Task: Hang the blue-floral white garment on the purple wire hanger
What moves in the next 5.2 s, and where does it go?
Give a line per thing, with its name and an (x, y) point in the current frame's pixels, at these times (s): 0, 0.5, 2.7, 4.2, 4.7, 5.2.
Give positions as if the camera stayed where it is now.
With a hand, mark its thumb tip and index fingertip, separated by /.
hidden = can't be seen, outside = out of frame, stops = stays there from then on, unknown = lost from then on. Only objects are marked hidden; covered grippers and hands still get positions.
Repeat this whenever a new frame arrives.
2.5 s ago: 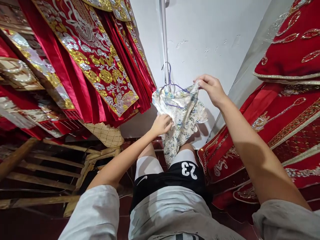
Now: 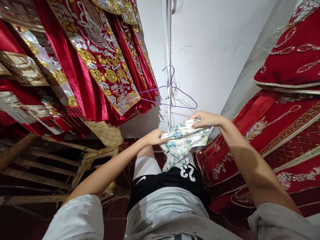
blue-floral white garment: (182, 143) (182, 133) hidden (160, 114) (161, 126) (160, 125)
left hand: (170, 142)/(161, 142) (167, 135)/(160, 140) unknown
right hand: (193, 128)/(191, 129) (200, 102)/(197, 102) unknown

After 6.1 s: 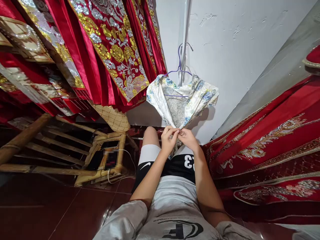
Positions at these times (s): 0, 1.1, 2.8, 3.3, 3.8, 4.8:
blue-floral white garment: (180, 107) (177, 117) (182, 121) (171, 135) (180, 143) (188, 125)
left hand: (178, 131)/(180, 131) (178, 83)/(180, 83) (159, 97)/(159, 98) unknown
right hand: (175, 134)/(178, 135) (180, 81)/(179, 82) (213, 106)/(212, 113) (175, 119)/(177, 125) unknown

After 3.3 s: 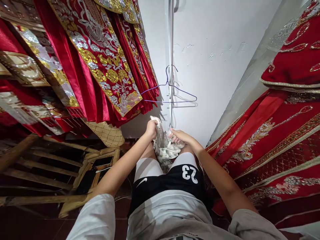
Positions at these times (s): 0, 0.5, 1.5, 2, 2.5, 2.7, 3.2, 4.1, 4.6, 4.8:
blue-floral white garment: (166, 145) (175, 153) (181, 134) (175, 133) (176, 126) (176, 121) (174, 122) (176, 112) (135, 148) (147, 138)
purple wire hanger: (169, 93) (169, 93) (169, 93) (169, 93) (169, 93) (169, 93) (169, 93) (161, 88) (141, 122) (158, 117)

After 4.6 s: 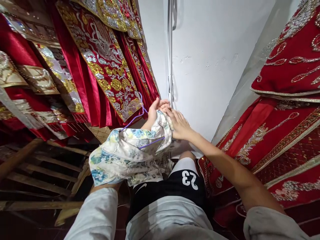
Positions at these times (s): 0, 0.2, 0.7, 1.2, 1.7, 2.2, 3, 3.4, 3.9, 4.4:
blue-floral white garment: (135, 152) (147, 142) (167, 126) (167, 129) (168, 129) (168, 128) (171, 126) (169, 124) (172, 123) (169, 134)
purple wire hanger: (142, 127) (158, 122) (169, 99) (170, 103) stops
right hand: (166, 132)/(164, 108) (177, 126)/(177, 109) (186, 110)/(188, 92) (175, 136)/(174, 142) (168, 148)/(169, 151) unknown

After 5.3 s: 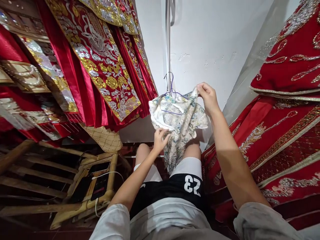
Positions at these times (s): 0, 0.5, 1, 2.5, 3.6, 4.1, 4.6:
blue-floral white garment: (178, 123) (181, 133) (173, 140) (164, 142) (165, 137) (177, 128) (173, 129)
purple wire hanger: (173, 102) (173, 102) (173, 102) (173, 102) (182, 102) (172, 98) (171, 100)
left hand: (169, 133)/(168, 130) (161, 106)/(159, 98) unknown
right hand: (197, 85)/(197, 92) (221, 114)/(220, 125) (198, 122)/(201, 130) (173, 109)/(170, 106) (183, 122)/(175, 114) (201, 99)/(198, 103) (205, 103)/(196, 108)

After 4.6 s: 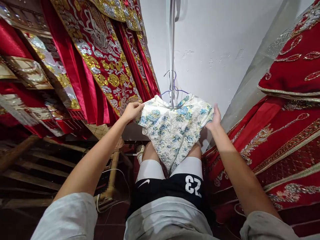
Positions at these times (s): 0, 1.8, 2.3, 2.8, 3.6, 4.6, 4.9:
blue-floral white garment: (174, 128) (169, 129) (164, 129) (170, 124) stops
right hand: (208, 103)/(199, 107) (174, 140)/(176, 142) (164, 147)/(167, 151) (169, 147)/(171, 151) (171, 148)/(173, 148) (173, 143)/(178, 146) (177, 141)/(181, 143)

